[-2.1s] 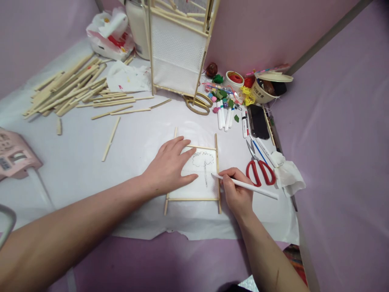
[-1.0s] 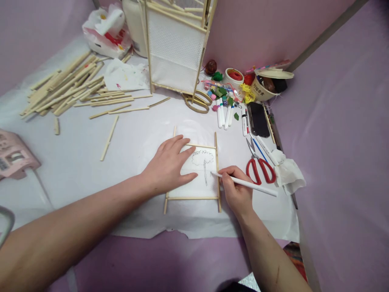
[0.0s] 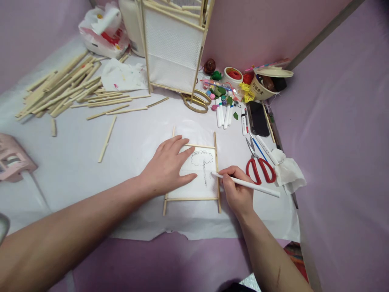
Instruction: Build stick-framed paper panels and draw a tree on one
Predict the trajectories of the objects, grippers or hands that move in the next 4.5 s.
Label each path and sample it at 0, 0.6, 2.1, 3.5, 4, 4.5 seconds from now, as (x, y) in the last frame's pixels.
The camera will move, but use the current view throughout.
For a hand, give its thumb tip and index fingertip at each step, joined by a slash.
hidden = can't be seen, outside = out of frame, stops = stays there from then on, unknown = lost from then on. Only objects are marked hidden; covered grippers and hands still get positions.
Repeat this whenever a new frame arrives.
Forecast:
left hand: (195, 175)/(195, 151) (195, 175)/(195, 151) (199, 197)/(207, 185) stops

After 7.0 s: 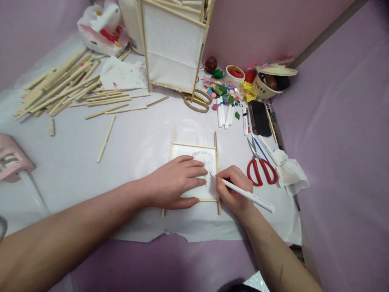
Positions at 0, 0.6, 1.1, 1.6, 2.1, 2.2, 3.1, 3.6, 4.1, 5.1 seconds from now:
white marker pen: (243, 192) (246, 192) (244, 190) (241, 188) (244, 189) (244, 189) (244, 192) (245, 195) (246, 194) (251, 196)

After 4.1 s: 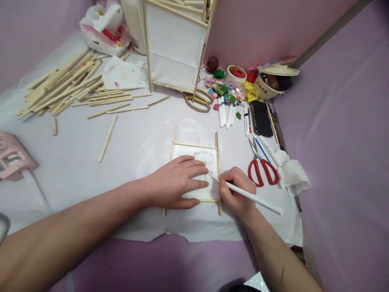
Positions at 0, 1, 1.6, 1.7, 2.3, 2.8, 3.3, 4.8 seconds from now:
white marker pen: (247, 195) (252, 196) (240, 169) (239, 172) (237, 179) (245, 180) (235, 179) (232, 179)
left hand: (198, 200)/(209, 187) (199, 200)/(210, 187) (195, 175)/(195, 177) (193, 172)/(194, 175) (195, 178)/(196, 170) stops
right hand: (223, 180)/(222, 187) (224, 180)/(223, 186) (220, 165)/(217, 167) (218, 167)/(216, 172) (216, 176)/(217, 178) (224, 171)/(219, 170) (215, 172)/(209, 174) (212, 174)/(205, 176)

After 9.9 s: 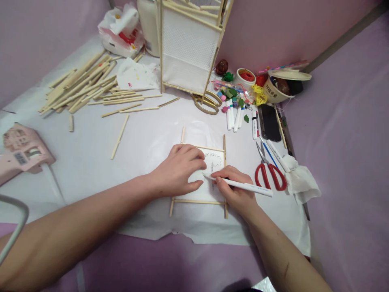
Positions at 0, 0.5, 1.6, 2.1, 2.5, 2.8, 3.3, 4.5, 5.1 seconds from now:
white marker pen: (238, 184) (247, 187) (238, 194) (239, 194) (239, 196) (241, 199) stops
right hand: (219, 176)/(211, 178) (226, 177)/(219, 180) (216, 181)/(212, 182) (218, 180)/(213, 180) (217, 182)/(213, 183) stops

